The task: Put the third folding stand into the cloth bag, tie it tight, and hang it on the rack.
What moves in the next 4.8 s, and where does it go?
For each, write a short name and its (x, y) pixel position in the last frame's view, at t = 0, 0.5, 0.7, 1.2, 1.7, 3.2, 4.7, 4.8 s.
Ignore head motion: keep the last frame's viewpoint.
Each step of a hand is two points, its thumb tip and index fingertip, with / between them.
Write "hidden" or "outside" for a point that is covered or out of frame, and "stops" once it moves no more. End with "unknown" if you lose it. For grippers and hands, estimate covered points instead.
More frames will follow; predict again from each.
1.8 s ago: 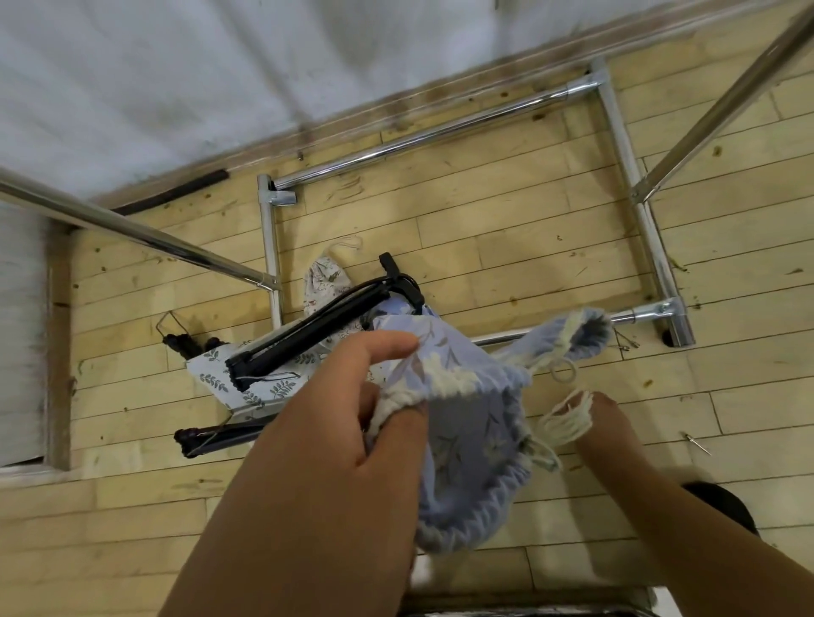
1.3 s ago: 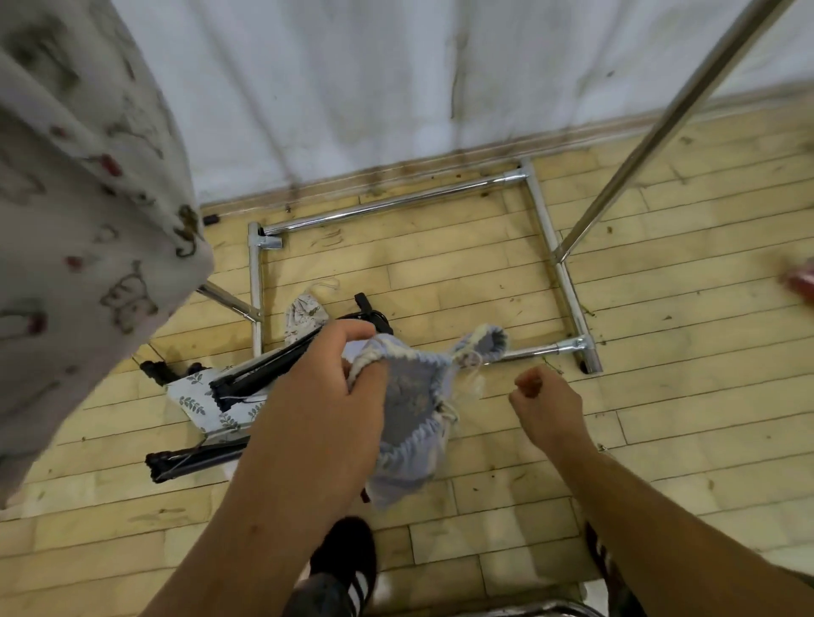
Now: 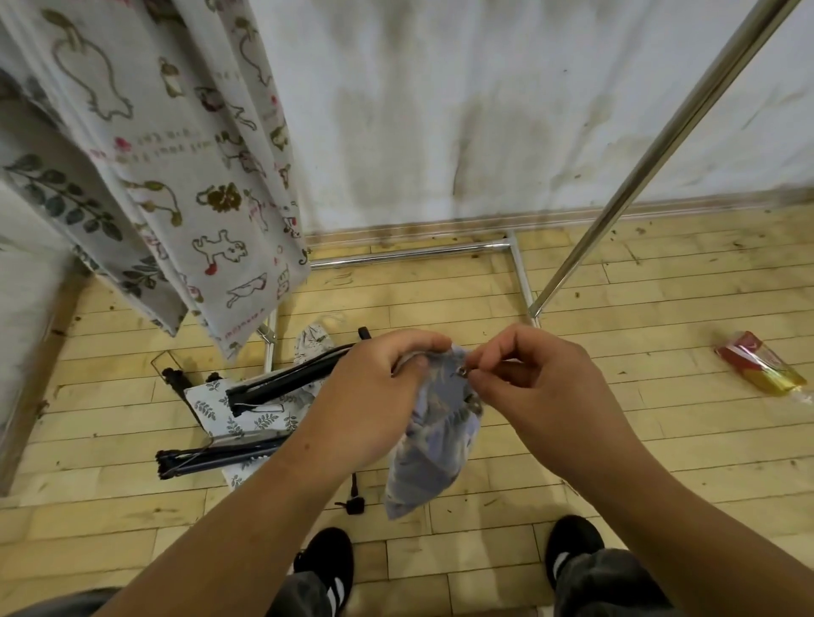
blue floral drawstring bag: (432, 433) (445, 406) (456, 400) (493, 420) (434, 408) (442, 407) (476, 517) (481, 524)
black folding stand with T-handle: (293, 379) (293, 379) (293, 379) (293, 379) (293, 379) (327, 360) (414, 487) (433, 477)
left hand: (422, 349)/(454, 336) (435, 346)/(471, 343) (428, 349)/(459, 335) (339, 361)/(345, 347) (308, 399)/(288, 379) (313, 395)/(298, 367) (444, 524)/(430, 477) (466, 517)/(443, 462)
right hand: (475, 374)/(479, 376) (475, 381)/(475, 340) (493, 357)/(480, 368) (492, 367)/(490, 386) (478, 370)/(465, 380) (476, 379)/(462, 385) (492, 450)/(463, 449) (479, 436)/(457, 451)

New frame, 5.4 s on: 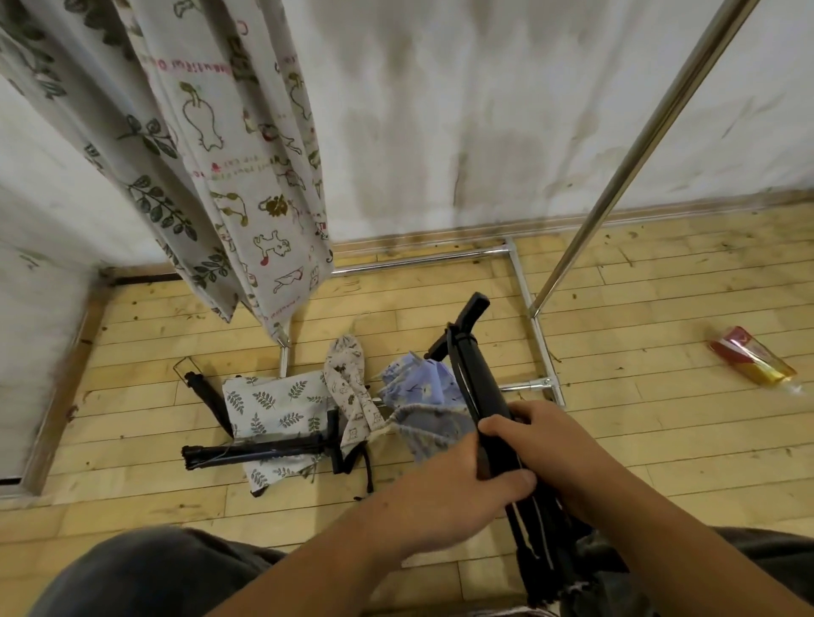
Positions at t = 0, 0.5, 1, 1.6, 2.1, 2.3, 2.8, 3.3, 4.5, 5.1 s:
blue floral drawstring bag: (435, 433) (461, 479) (443, 473) (460, 440) (470, 430) (469, 430) (463, 424) (460, 440) (433, 394) (367, 329)
black folding stand with T-handle: (502, 439) (507, 443) (498, 430) (525, 410) (537, 409) (537, 406) (533, 409) stops
blue floral drawstring bag: (420, 382) (417, 390) (377, 347) (407, 365) (403, 374) (399, 372) (401, 371) (430, 376) hidden (423, 427)
left hand: (530, 465)/(510, 418) (411, 400)/(391, 376) (400, 354)/(359, 330) (375, 318)/(362, 302) (392, 330)/(370, 276) (387, 328)/(376, 295) (400, 312)/(390, 358) (385, 313)/(412, 310) (396, 335)/(394, 366) (317, 305)/(342, 317)
right hand: (484, 424)/(480, 438) (492, 445)/(482, 437) (499, 457)/(468, 415) (513, 413)/(493, 380) (519, 397)/(503, 371) (522, 394)/(504, 365) (516, 394)/(498, 369) (521, 394)/(495, 391) (519, 403)/(490, 378) (535, 423)/(486, 398)

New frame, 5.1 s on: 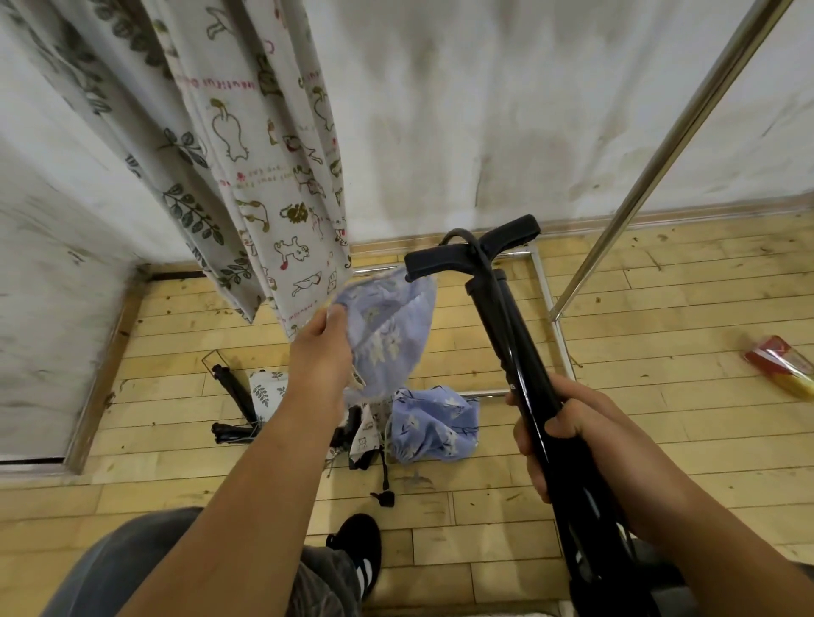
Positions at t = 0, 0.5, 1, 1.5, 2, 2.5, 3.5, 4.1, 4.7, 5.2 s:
blue floral drawstring bag: (385, 328) (391, 334) (447, 319) (411, 320) (459, 316) (490, 339) (526, 363) (501, 366) (497, 371) (521, 469)
black folding stand with T-handle: (544, 413) (527, 426) (510, 432) (496, 440) (513, 435) (537, 447) (528, 458) (519, 431) (551, 421) (519, 404)
left hand: (338, 304)/(361, 315) (353, 293)/(369, 292) (376, 284)/(388, 276) (386, 284)/(394, 273) (409, 292)/(428, 284) (489, 353)/(507, 342) (508, 367)/(537, 369) (482, 343)/(511, 350) (509, 406)/(541, 374) (535, 440)/(529, 381)
right hand: (548, 426)/(499, 399) (518, 429)/(484, 403) (513, 447)/(476, 414) (495, 471)/(465, 420) (509, 433)/(486, 433) (509, 402)/(492, 424) (519, 393)/(491, 395) (538, 359)/(482, 377) (565, 356)/(489, 376) (556, 351)/(475, 387)

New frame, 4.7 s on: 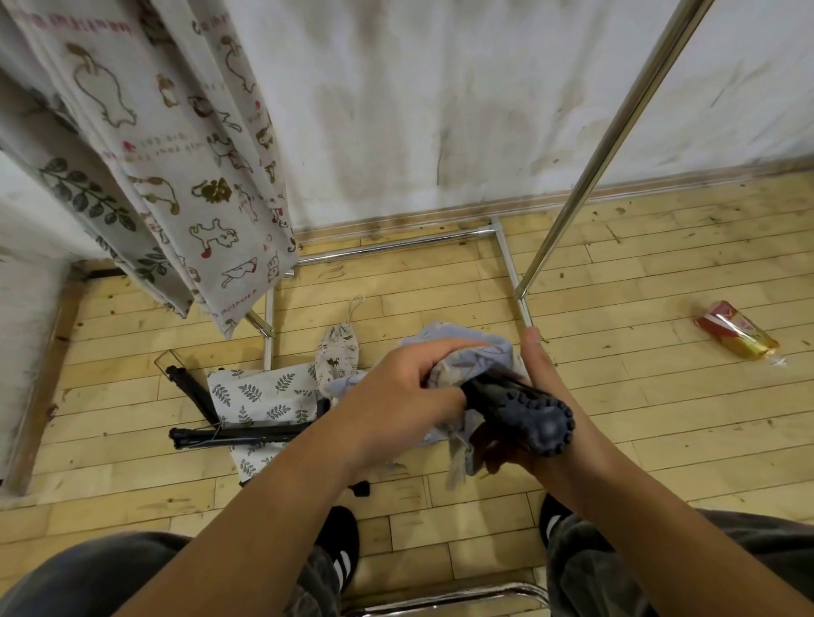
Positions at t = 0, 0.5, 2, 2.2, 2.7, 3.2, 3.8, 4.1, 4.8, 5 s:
blue floral drawstring bag: (458, 359) (486, 459) (440, 395) (438, 399) (441, 389) (443, 403) (465, 441) (470, 453) (471, 401) (473, 402)
black folding stand with T-handle: (515, 407) (482, 392) (376, 313) (373, 313) (376, 315) (396, 338) (458, 372) (473, 373) (521, 347) (528, 346)
left hand: (472, 395)/(503, 359) (499, 429)/(491, 368) (402, 326)/(391, 325) (399, 324)/(388, 324) (405, 325)/(390, 324) (416, 351)/(403, 353) (474, 386)/(473, 383) (482, 406)/(474, 365) (426, 378)/(445, 352) (431, 407)/(443, 367)
right hand: (526, 338)/(451, 364) (518, 334)/(436, 377) (504, 359)/(503, 360) (507, 351)/(502, 355) (519, 339)/(506, 358) (512, 341)/(485, 343) (446, 409)/(451, 320) (444, 404)/(453, 353) (495, 353)/(509, 336) (499, 349)/(513, 329)

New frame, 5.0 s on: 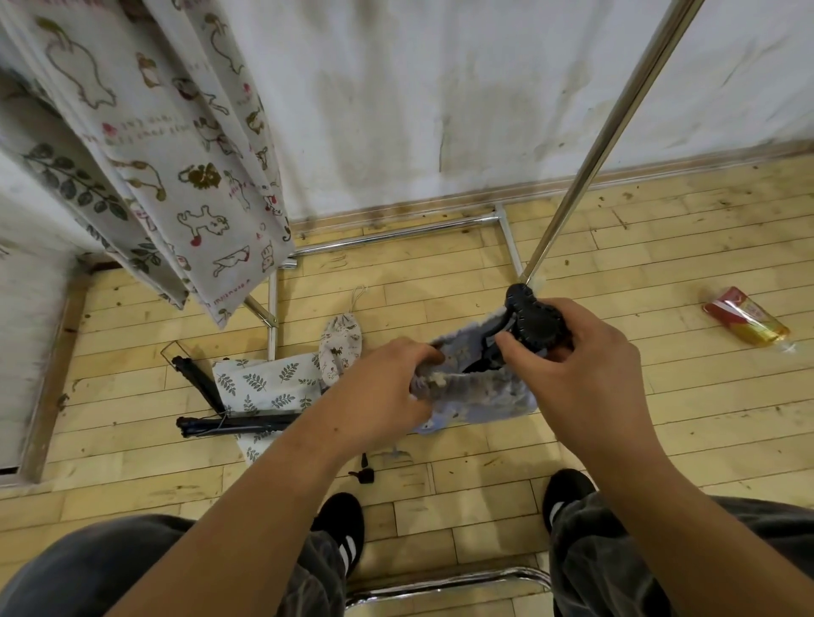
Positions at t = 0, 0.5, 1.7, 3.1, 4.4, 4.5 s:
blue floral drawstring bag: (473, 388) (475, 379) (459, 405) (460, 411) (460, 432) (463, 437)
black folding stand with T-handle: (528, 331) (526, 331) (465, 338) (453, 350) (448, 382) (440, 389)
left hand: (431, 393)/(444, 354) (449, 380)/(440, 370) (464, 358)/(475, 328) (466, 354)/(466, 340) (445, 364)/(457, 363) (420, 352)/(442, 362)
right hand: (499, 334)/(513, 314) (497, 341)/(508, 314) (464, 373)/(464, 294) (461, 368)/(446, 338) (458, 385)/(459, 384) (462, 396)/(457, 378)

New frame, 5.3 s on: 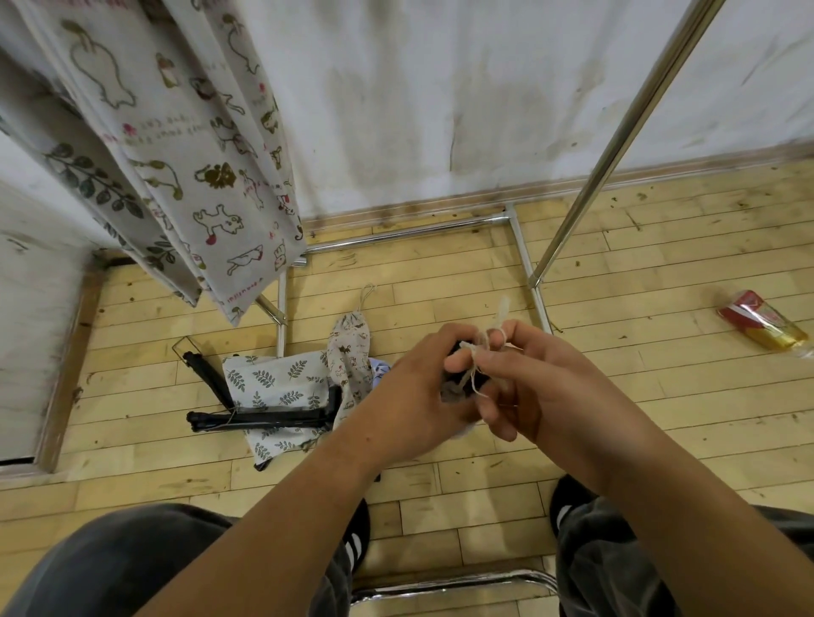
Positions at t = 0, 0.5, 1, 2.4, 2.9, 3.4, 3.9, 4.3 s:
blue floral drawstring bag: (463, 413) (462, 406) (462, 399) hidden (460, 396) (455, 393) (455, 455) (425, 472)
left hand: (487, 400)/(489, 342) (484, 396)/(498, 365) (487, 404)/(502, 364) (467, 393)/(490, 349) (489, 393)/(491, 371) (489, 401)/(498, 344) (477, 370)/(483, 368) (455, 367)/(458, 384)
right hand: (472, 357)/(474, 356) (462, 374)/(459, 380) (465, 400)/(484, 416) (464, 339)/(447, 384) (466, 345)/(456, 388) (463, 337)/(453, 389) (479, 330)/(475, 422) (483, 365)/(467, 397)

